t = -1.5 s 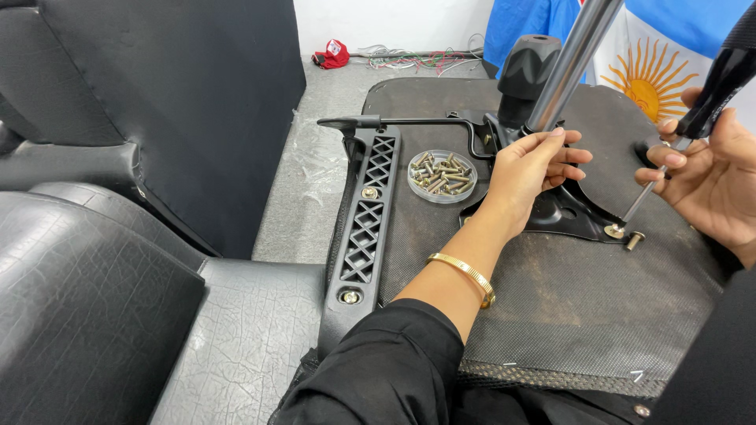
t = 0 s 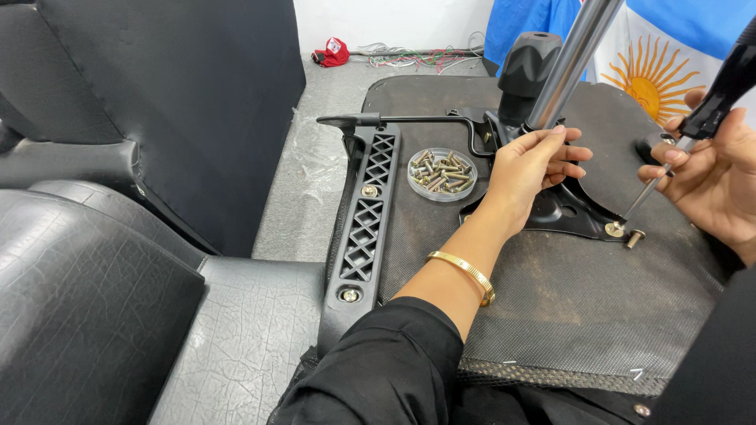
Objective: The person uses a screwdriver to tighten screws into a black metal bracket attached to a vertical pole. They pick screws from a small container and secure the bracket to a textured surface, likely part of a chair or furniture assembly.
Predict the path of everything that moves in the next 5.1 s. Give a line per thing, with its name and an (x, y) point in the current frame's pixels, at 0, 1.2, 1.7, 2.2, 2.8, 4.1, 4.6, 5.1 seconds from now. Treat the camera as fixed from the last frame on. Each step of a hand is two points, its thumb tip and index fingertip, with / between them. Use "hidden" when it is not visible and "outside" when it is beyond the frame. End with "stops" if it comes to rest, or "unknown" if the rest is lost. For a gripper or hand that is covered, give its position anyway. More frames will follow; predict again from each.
right hand: (741, 111)/(697, 102) (738, 115)/(701, 117) (733, 112)/(698, 111) (742, 111)/(699, 111) (736, 111)/(696, 99) (733, 110)/(694, 104) (730, 111)/(692, 104) (729, 112)/(691, 111)

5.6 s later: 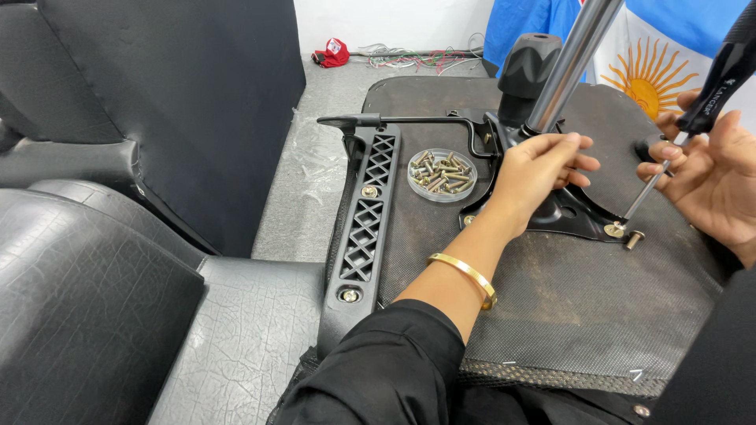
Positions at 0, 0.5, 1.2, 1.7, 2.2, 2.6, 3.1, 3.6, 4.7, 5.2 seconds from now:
black-handled screwdriver: (699, 116) (700, 117) (707, 118) (709, 118) stops
left hand: (575, 139)/(589, 147) (626, 224)/(620, 214) (624, 239)/(618, 222) (625, 238)/(620, 221) (625, 238)/(616, 221) (627, 237)/(623, 220) (627, 238)/(622, 219) (640, 242)/(621, 216) (607, 191)/(613, 171) (606, 191)/(613, 173)
right hand: (731, 114)/(689, 106) (735, 113)/(693, 104) (741, 113)/(702, 111) (736, 118)/(704, 117) (739, 122)/(706, 121) (745, 120)/(709, 122) (742, 121)/(710, 119) (742, 116)/(706, 117) (743, 122)/(712, 121) (745, 120)/(715, 121)

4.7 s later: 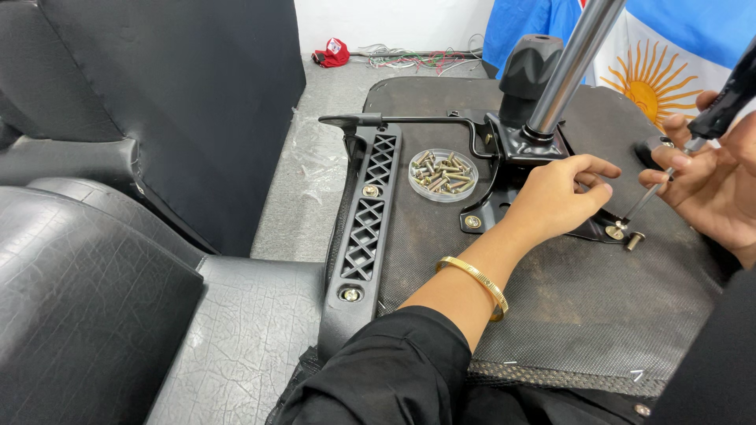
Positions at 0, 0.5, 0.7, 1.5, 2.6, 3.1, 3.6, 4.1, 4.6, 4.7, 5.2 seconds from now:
left hand: (608, 192)/(614, 172) (607, 192)/(614, 174) (606, 192)/(614, 174) (607, 190)/(614, 180) (607, 192)/(615, 182) (606, 191)/(615, 181) (606, 191)/(614, 182) (608, 192)/(615, 182) (605, 194)/(613, 186) (606, 201)/(614, 194) (618, 225)/(623, 217)
right hand: (741, 124)/(711, 123) (743, 123)/(714, 123) (745, 125)/(716, 123) (738, 130)/(712, 127) (744, 116)/(708, 115) (745, 124)/(712, 123) (735, 120)/(702, 117) (735, 122)/(695, 126) (742, 114)/(700, 112) (741, 114)/(704, 112) (745, 122)/(705, 117)

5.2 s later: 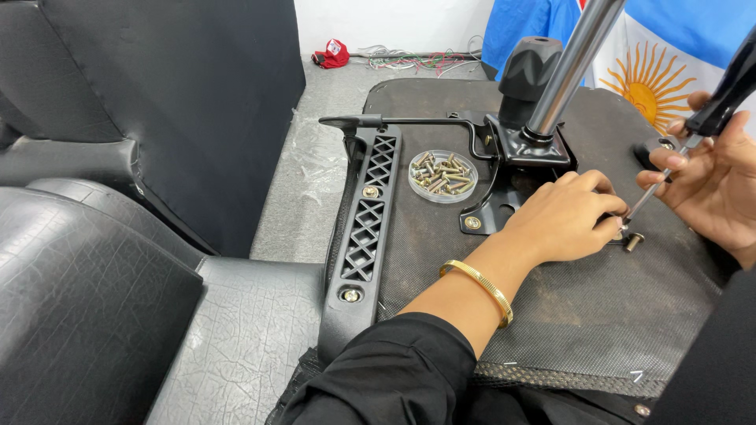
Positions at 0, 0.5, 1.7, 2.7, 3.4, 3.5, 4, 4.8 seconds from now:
left hand: (617, 226)/(622, 218) (619, 238)/(621, 221) (630, 238)/(617, 216) (628, 238)/(621, 220) (550, 132)/(575, 145) (544, 129)/(571, 145) (537, 127)/(566, 146) (561, 136)/(569, 148)
right hand: (743, 124)/(704, 119) (737, 126)/(709, 120) (734, 127)/(711, 124) (747, 126)/(715, 126) (731, 127)/(717, 120) (730, 126)/(717, 116) (733, 114)/(709, 102) (737, 115)/(705, 109)

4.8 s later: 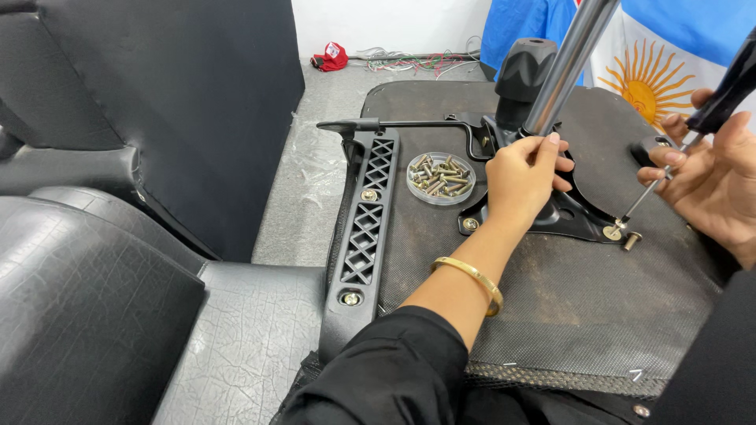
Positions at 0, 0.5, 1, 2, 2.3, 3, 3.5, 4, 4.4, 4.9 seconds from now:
black-handled screwdriver: (708, 116) (686, 109) (684, 114) (675, 108) (673, 109) (631, 115) (660, 109) (668, 111) (677, 110) (681, 111)
left hand: (558, 136)/(567, 149) (542, 132)/(555, 142) (548, 133)/(561, 145) (596, 166)/(590, 154) (614, 180)/(600, 150) (623, 187)/(611, 160) (644, 169)/(644, 164) (648, 183)/(643, 193) (623, 144)/(639, 157) (613, 152)/(625, 158)
right hand: (734, 114)/(702, 108) (698, 116)/(677, 107) (701, 105)/(667, 125) (698, 99)/(665, 91) (702, 102)/(666, 87) (655, 117)/(625, 107) (685, 107)/(653, 98) (696, 99)/(660, 97) (702, 96)/(669, 95) (703, 100)/(678, 98)

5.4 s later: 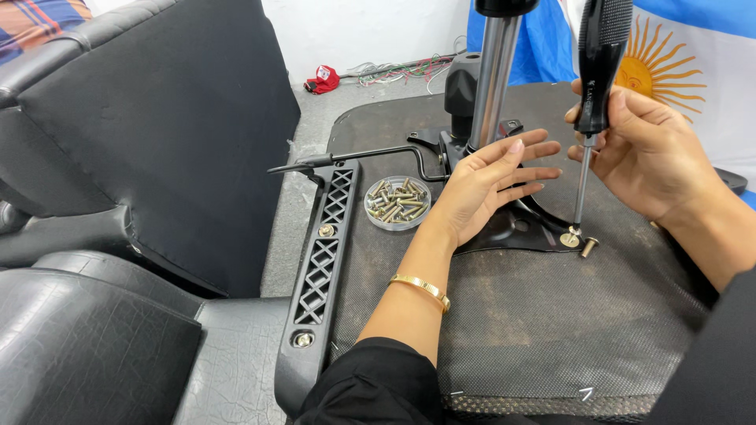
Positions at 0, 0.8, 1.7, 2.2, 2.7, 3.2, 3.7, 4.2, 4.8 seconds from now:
black-handled screwdriver: (592, 112) (599, 110) (597, 111) (601, 108) (602, 108) (606, 108) (613, 108) (613, 111) (620, 112)
left hand: (520, 142)/(546, 135) (485, 135)/(513, 155) (489, 138)/(514, 157) (488, 138)/(514, 157) (491, 137)/(515, 157) (491, 138)/(515, 158) (532, 149)/(546, 154) (574, 149)/(589, 155) (607, 174)/(609, 181)
right hand: (618, 95)/(582, 90) (619, 91)/(585, 88) (610, 96)/(584, 93) (623, 90)/(586, 87) (626, 91)/(590, 88) (630, 90)/(592, 88) (639, 87)/(600, 87) (638, 90)/(604, 88) (658, 90)/(617, 93)

